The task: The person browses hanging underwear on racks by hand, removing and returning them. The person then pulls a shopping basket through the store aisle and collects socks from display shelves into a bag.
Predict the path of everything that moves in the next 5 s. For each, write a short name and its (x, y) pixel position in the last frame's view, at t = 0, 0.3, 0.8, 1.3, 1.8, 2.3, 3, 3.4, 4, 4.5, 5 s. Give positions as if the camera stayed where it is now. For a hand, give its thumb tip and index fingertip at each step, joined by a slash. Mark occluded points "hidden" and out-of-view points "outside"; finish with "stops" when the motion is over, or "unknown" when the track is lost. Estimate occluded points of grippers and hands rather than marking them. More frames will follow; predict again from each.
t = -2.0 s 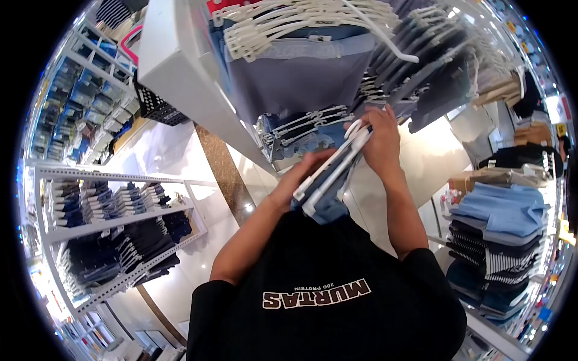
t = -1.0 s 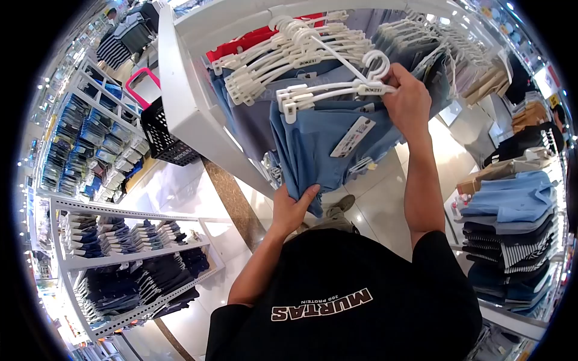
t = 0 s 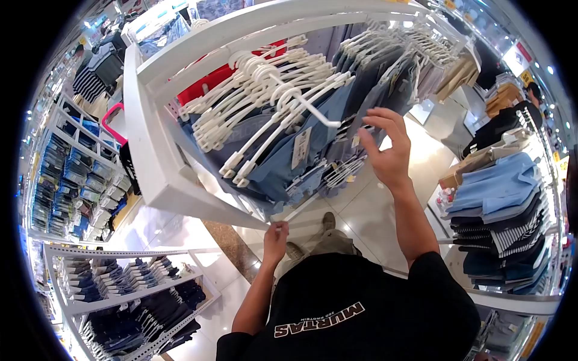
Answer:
grey underwear with pale blue waistband: (390, 95) (390, 95) (432, 94) (457, 93) (465, 107) (459, 123) (457, 118) (459, 118) (466, 120) (466, 120) (473, 134)
grey underwear with pale blue waistband: (366, 90) (366, 90) (366, 90) (366, 90) (366, 90) (366, 90) (366, 90) (366, 90) (387, 96) (422, 124) (418, 144)
left hand: (285, 226)/(286, 226) (309, 225)/(310, 225) (384, 142)/(370, 128) (409, 142)/(406, 136) (438, 168)/(432, 165) (411, 142)/(404, 138) (408, 134)/(412, 139) (392, 123)/(382, 120) (408, 84)/(402, 84) (434, 125)/(431, 121) (416, 161)/(418, 153)
right hand: (364, 132)/(368, 121) (417, 107)/(420, 103) (421, 73)/(424, 60) (445, 71)/(441, 66) (443, 99)/(434, 98) (441, 104)/(434, 103) (434, 105)/(430, 107) (437, 105)/(431, 107) (439, 105)/(431, 108) (438, 109)/(444, 98) (442, 110)/(440, 109)

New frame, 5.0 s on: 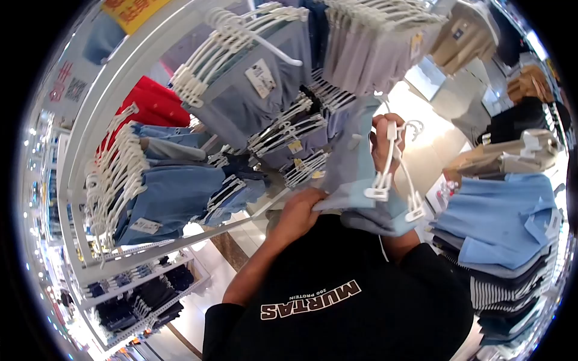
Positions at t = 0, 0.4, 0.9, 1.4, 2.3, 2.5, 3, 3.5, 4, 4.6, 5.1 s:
grey underwear with pale blue waistband: (384, 218) (400, 215) (383, 211) (342, 199) (341, 190) (351, 185) (350, 196) (305, 160) (237, 107) (229, 106) (288, 113)
grey underwear with pale blue waistband: (352, 167) (351, 176) (341, 184) (323, 177) (307, 160) (306, 156) (319, 158) (312, 154) (266, 106) (264, 110) (273, 100)
left hand: (320, 208)/(325, 196) (346, 235)/(339, 225) (301, 200)/(303, 192) (323, 213)/(314, 173) (280, 168)/(284, 169) (271, 168)/(279, 161) (287, 170)/(293, 168) (300, 183)/(297, 171) (248, 143)/(244, 129) (242, 144)/(247, 140) (255, 159)/(255, 156)
right hand: (381, 120)/(384, 117) (379, 119)/(363, 117) (353, 130)/(355, 133) (331, 142)/(346, 138) (352, 135)/(358, 122) (372, 124)/(374, 118) (359, 130)/(361, 117) (314, 110)/(330, 108) (251, 53)/(270, 43) (271, 60)/(270, 29) (379, 63)/(389, 49)

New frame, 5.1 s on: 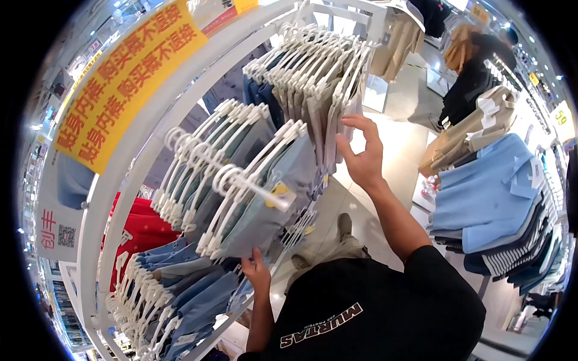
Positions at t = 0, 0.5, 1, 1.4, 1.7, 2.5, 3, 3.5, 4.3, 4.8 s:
beige underwear on hanger: (350, 108) (353, 106) (370, 107) (373, 136) (368, 135) (405, 126) (406, 138) (411, 129) (410, 141) (412, 138)
beige underwear on hanger: hidden (323, 108) (323, 108) (323, 108) (323, 108) (323, 108) (323, 108) (323, 108) (339, 99) (361, 99)
left hand: (255, 249)/(254, 246) (324, 205)/(315, 201) (364, 144)/(356, 138) (377, 146)/(377, 151) (362, 145)/(364, 147) (390, 158)/(380, 152) (385, 151)/(383, 148) (375, 150)/(375, 152) (347, 102)/(325, 97) (370, 95)/(366, 95)
right hand: (340, 139)/(346, 122) (370, 68)/(372, 54) (385, 60)/(392, 52) (388, 98)/(385, 93) (387, 106)/(384, 100) (400, 92)/(383, 92) (401, 102)/(385, 101) (407, 99)/(395, 98) (394, 106)/(394, 109) (402, 96)/(402, 84)

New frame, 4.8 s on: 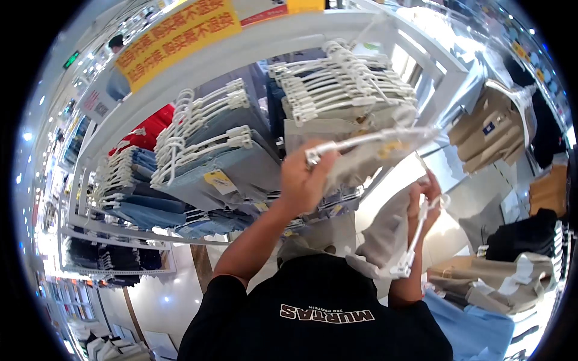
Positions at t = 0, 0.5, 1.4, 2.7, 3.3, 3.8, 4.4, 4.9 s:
beige underwear on hanger: (384, 235) (371, 238) (420, 270) (357, 163) (344, 152) (358, 159) stops
beige underwear on hanger: (366, 158) (372, 215) (389, 231) (346, 156) (337, 146) hidden hidden hidden
left hand: (332, 154)/(335, 152) (350, 222)/(352, 203) (365, 212)/(364, 207) (336, 205)/(342, 181) (313, 159)/(315, 151) (328, 201)/(324, 201) (355, 215)/(351, 218) (362, 214)/(359, 217)
right hand: (414, 186)/(428, 174) (397, 182)/(406, 173) (420, 190)/(406, 174) (377, 96)/(389, 98) (374, 119)/(379, 100) (467, 158)/(467, 151) (556, 174)/(552, 175) (542, 127)/(530, 108)

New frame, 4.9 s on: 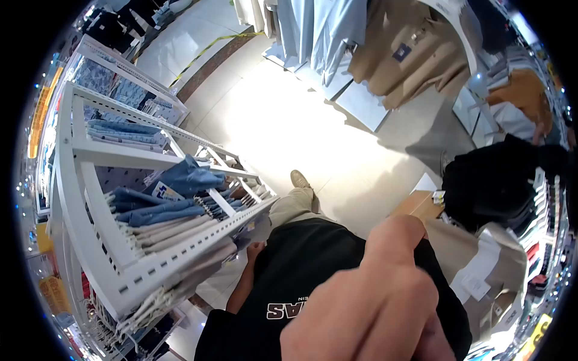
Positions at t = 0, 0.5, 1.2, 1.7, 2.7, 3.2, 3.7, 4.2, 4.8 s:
left hand: (263, 241)/(263, 243) (263, 215)/(265, 218) (261, 182)/(264, 185) (207, 92)/(211, 98) (166, 110)/(169, 112) (156, 137)/(159, 137) (97, 119)/(99, 121) (73, 114)/(73, 114) (70, 117)/(72, 120)
right hand: outside (122, 18)/(70, 111) (174, 8)/(174, 8) (230, 55)/(227, 58) (159, 64)/(159, 65) (110, 91)/(109, 92) (69, 77)/(67, 75) (72, 88)/(71, 84) (79, 82)/(82, 84)

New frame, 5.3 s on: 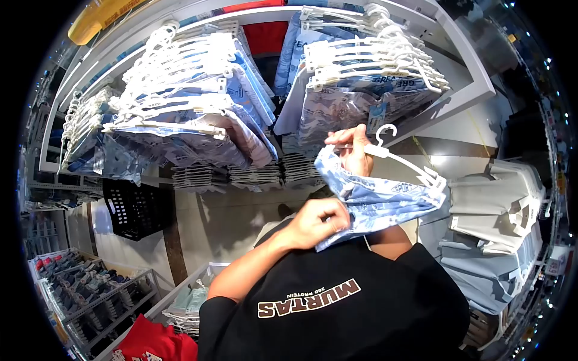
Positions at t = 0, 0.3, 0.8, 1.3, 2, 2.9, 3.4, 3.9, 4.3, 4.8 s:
blue patterned underwear on hanger: (375, 200) (367, 195) (363, 191) (380, 199) (387, 215) (395, 237) (427, 235) (423, 230) (398, 254) (358, 217)
pale blue patterned underwear on hanger: (361, 106) (361, 106) (361, 106) (361, 106) (372, 117) (381, 177) (372, 200) (358, 200) (349, 197) (347, 203)
left hand: (348, 223)/(343, 225) (330, 193)/(317, 169) (322, 195)/(323, 187) (320, 128)/(293, 102) (342, 109)/(341, 106) (379, 215)/(381, 198) (361, 188)/(358, 168) (329, 176)/(329, 178) (335, 183)/(317, 154) (340, 182)/(345, 181)
right hand: (366, 127)/(342, 139) (374, 132)/(352, 139) (375, 129)/(355, 135) (391, 129)/(379, 140) (405, 145)/(396, 150) (425, 142)/(434, 134) (409, 144)/(395, 136) (395, 142)/(383, 138) (359, 145)/(360, 139) (337, 168)/(339, 137)

